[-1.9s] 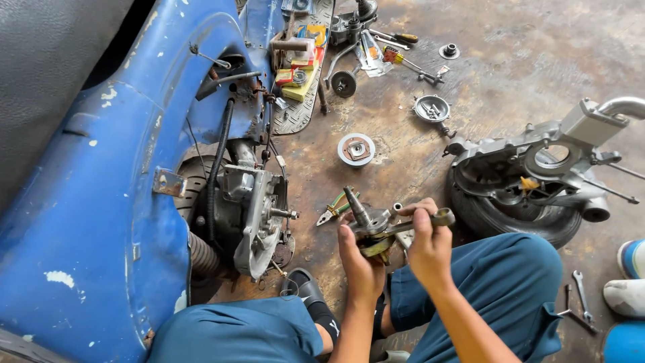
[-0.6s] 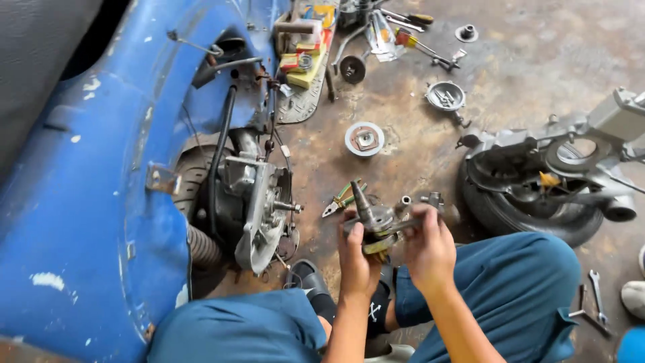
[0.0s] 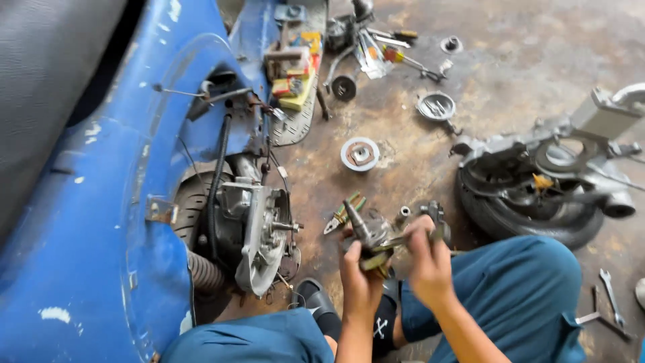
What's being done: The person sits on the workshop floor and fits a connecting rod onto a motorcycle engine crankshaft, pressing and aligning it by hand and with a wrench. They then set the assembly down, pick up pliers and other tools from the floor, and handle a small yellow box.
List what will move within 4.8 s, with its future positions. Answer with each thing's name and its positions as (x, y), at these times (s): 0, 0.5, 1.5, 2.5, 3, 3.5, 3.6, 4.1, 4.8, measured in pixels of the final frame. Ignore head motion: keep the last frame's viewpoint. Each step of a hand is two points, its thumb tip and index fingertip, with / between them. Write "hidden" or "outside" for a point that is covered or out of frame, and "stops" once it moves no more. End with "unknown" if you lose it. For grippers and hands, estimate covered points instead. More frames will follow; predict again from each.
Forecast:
metal crankshaft with connecting rod: (373, 242) (372, 241) (364, 256) (363, 247) (359, 256) (362, 253) (360, 250) (359, 249) (363, 254)
left hand: (357, 245)/(354, 225) (363, 248)/(354, 230) (355, 256)/(345, 237) (337, 251)/(348, 240) (328, 253)/(340, 239) (330, 251)/(341, 239) (331, 248)/(340, 239) (330, 253)/(341, 242) (337, 256)/(344, 241)
right hand: (415, 235)/(403, 238) (375, 271)/(381, 261) (403, 251)/(389, 250) (357, 279)/(363, 265) (408, 239)/(397, 233) (407, 239)/(389, 236) (379, 278)/(384, 261) (354, 287)/(356, 271) (367, 283)/(374, 272)

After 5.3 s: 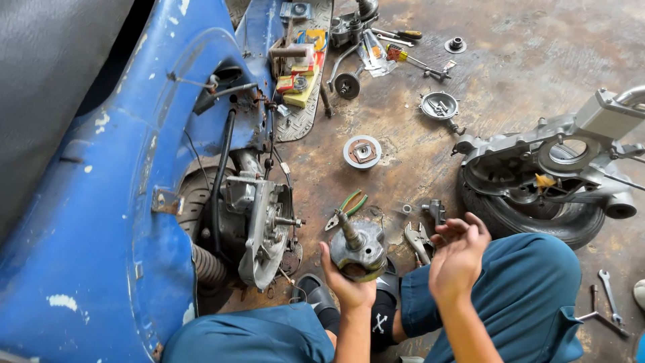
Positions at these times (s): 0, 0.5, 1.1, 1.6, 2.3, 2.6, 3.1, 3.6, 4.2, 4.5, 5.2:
metal crankshaft with connecting rod: (359, 253) (363, 251) (371, 251) (374, 245) (375, 250) (370, 245) (371, 245) (372, 247) (367, 240) stops
left hand: (318, 247)/(346, 230) (334, 247)/(353, 233) (340, 245)/(366, 240) (346, 246)/(360, 244) (344, 251)/(372, 241) (341, 249)/(365, 243) (341, 242)/(363, 236) (342, 239)/(358, 234) (337, 240)/(352, 237) (336, 238)/(362, 234) (336, 237)/(363, 231)
right hand: (475, 230)/(469, 215) (401, 220)/(379, 210) (442, 226)/(419, 224) (383, 265)/(383, 252) (395, 253)/(390, 230) (364, 260)/(375, 236) (396, 250)/(392, 233) (406, 229)/(393, 221) (376, 258)/(379, 248) (421, 230)/(402, 232) (415, 228)/(400, 232)

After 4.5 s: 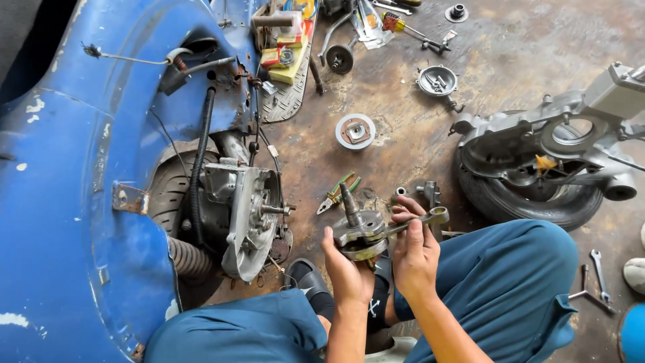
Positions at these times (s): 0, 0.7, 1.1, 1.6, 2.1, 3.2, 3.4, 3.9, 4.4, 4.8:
metal crankshaft with connecting rod: (360, 235) (360, 235) (358, 233) (361, 234) (357, 232) (369, 239) (369, 240) (365, 247) stops
left hand: (325, 231)/(353, 226) (324, 229)/(354, 223) (323, 229)/(349, 221) (326, 227)/(355, 223) (327, 233)/(339, 233) (335, 229)/(362, 227) (335, 231)/(357, 229) (335, 236)/(387, 225) (335, 235)/(390, 228) (334, 235)/(390, 231)
right hand: (415, 223)/(395, 225) (409, 220)/(392, 224) (410, 226)/(402, 223) (409, 219)/(393, 218) (407, 225)/(400, 218) (397, 270)/(398, 246) (383, 270)/(396, 248) (364, 282)/(378, 286) (365, 291)/(369, 293) (364, 291)/(374, 295)

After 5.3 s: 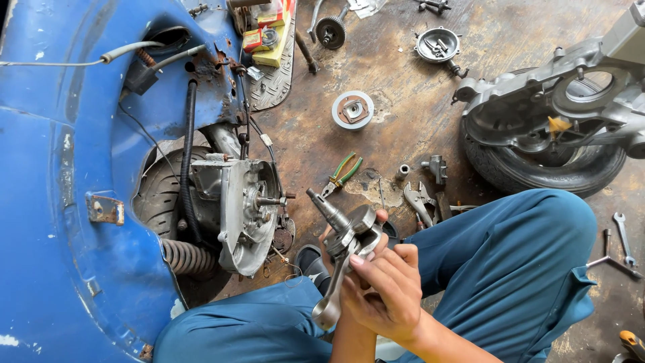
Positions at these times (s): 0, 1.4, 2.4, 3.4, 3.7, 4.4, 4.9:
metal crankshaft with connecting rod: (353, 237) (365, 249) (354, 243) (348, 237) (345, 235) (346, 236) (350, 234)
left hand: (329, 226)/(374, 214) (339, 225)/(381, 217) (312, 228)/(339, 212) (307, 230)/(329, 211) (302, 231)/(320, 208) (304, 230)/(322, 207) (318, 233)/(324, 209)
right hand: (344, 270)/(349, 259) (400, 274)/(408, 254) (420, 248)/(413, 235) (398, 243)/(445, 208) (399, 231)/(411, 223) (399, 226)/(413, 222) (401, 227)/(412, 213)

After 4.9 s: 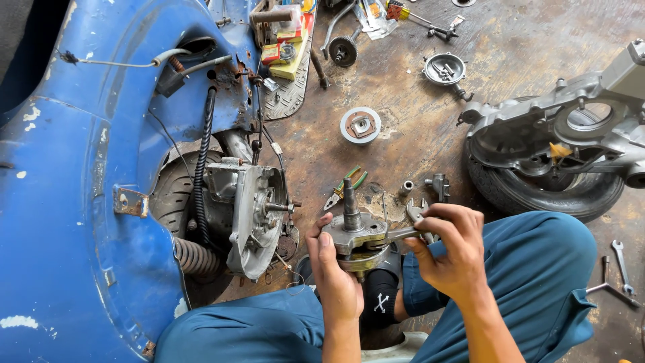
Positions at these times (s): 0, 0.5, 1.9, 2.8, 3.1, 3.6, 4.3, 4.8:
metal crankshaft with connecting rod: (357, 241) (365, 242) (377, 233) (375, 235) (375, 235) (385, 230) (368, 246) (360, 245)
left hand: (325, 239)/(332, 216) (336, 243)/(340, 219) (357, 250)/(354, 213) (355, 251)/(352, 215) (356, 250)/(352, 214) (366, 257)/(363, 222) (387, 264)/(359, 214) (370, 255)/(348, 215)
right hand: (406, 236)/(418, 223) (387, 268)/(374, 228) (394, 252)/(389, 214) (394, 252)/(386, 215) (394, 251)/(388, 214) (414, 225)/(397, 212) (387, 232)/(371, 248) (383, 232)/(365, 261)

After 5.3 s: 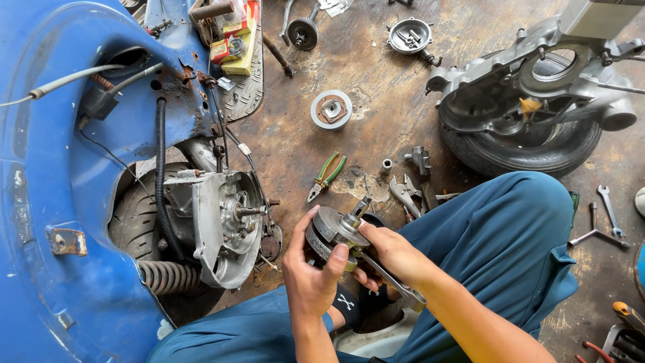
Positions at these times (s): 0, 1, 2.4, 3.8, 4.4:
metal crankshaft with connecting rod: (337, 239) (336, 238) (341, 247) outside outside
left hand: (344, 251)/(321, 211) (345, 249)/(320, 210) (350, 277)/(320, 218) outside outside
right hand: (360, 223)/(348, 257) (360, 222)/(351, 258) (368, 227)/(362, 264) outside outside

